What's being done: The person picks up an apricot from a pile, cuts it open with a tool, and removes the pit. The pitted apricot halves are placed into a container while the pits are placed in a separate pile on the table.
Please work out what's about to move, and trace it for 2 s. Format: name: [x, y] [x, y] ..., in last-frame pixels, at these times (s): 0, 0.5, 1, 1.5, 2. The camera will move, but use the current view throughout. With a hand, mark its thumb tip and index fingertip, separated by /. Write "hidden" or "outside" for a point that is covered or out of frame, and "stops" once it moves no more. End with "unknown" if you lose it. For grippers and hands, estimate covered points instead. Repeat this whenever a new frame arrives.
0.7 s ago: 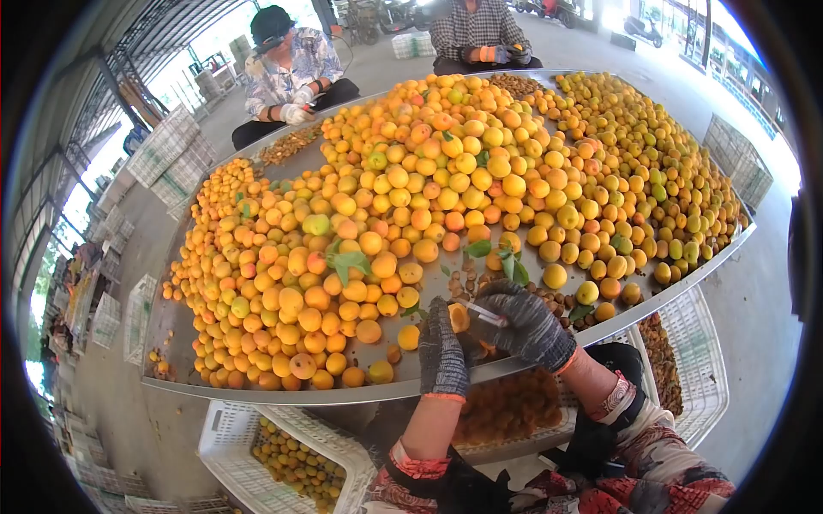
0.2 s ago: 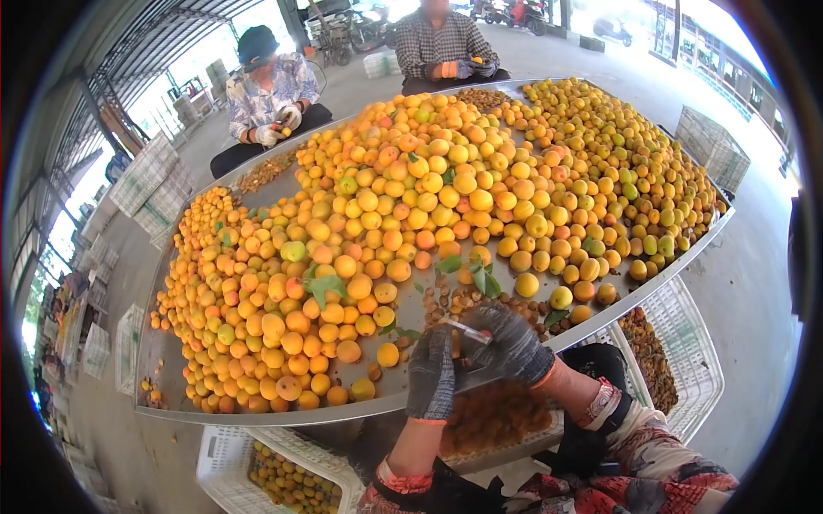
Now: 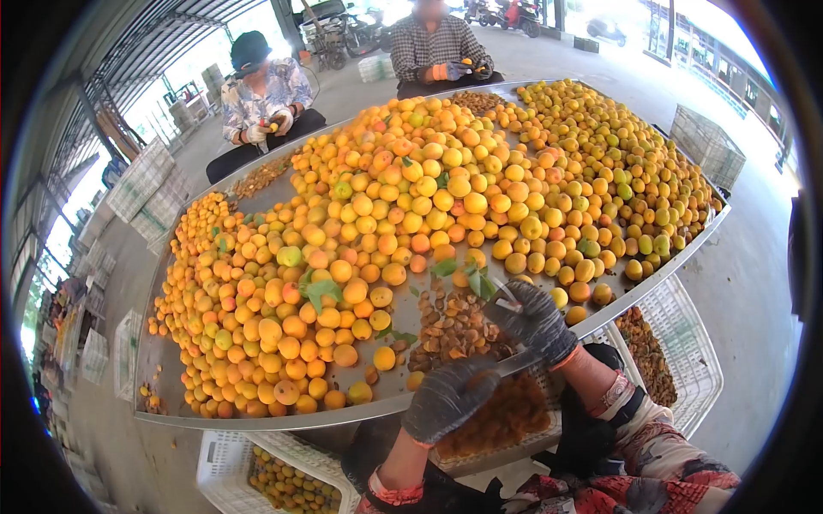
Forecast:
curved pitting knife: [505, 294] [469, 235] [494, 222] [487, 250] [466, 286]
yellow-orange apricot: [460, 278] [460, 278] [460, 278] [473, 347] [446, 325]
sprig of green leaves: [481, 284] [481, 284] [491, 289] [501, 335] [431, 278]
left hand: [490, 383]/[488, 360] [476, 385]/[483, 369] [475, 368]/[472, 350] [473, 344]/[466, 317] [460, 338]/[440, 308]
right hand: [495, 314]/[496, 301] [473, 258]/[476, 245] [488, 250]/[486, 247] [496, 291]/[482, 286] [466, 314]/[463, 307]

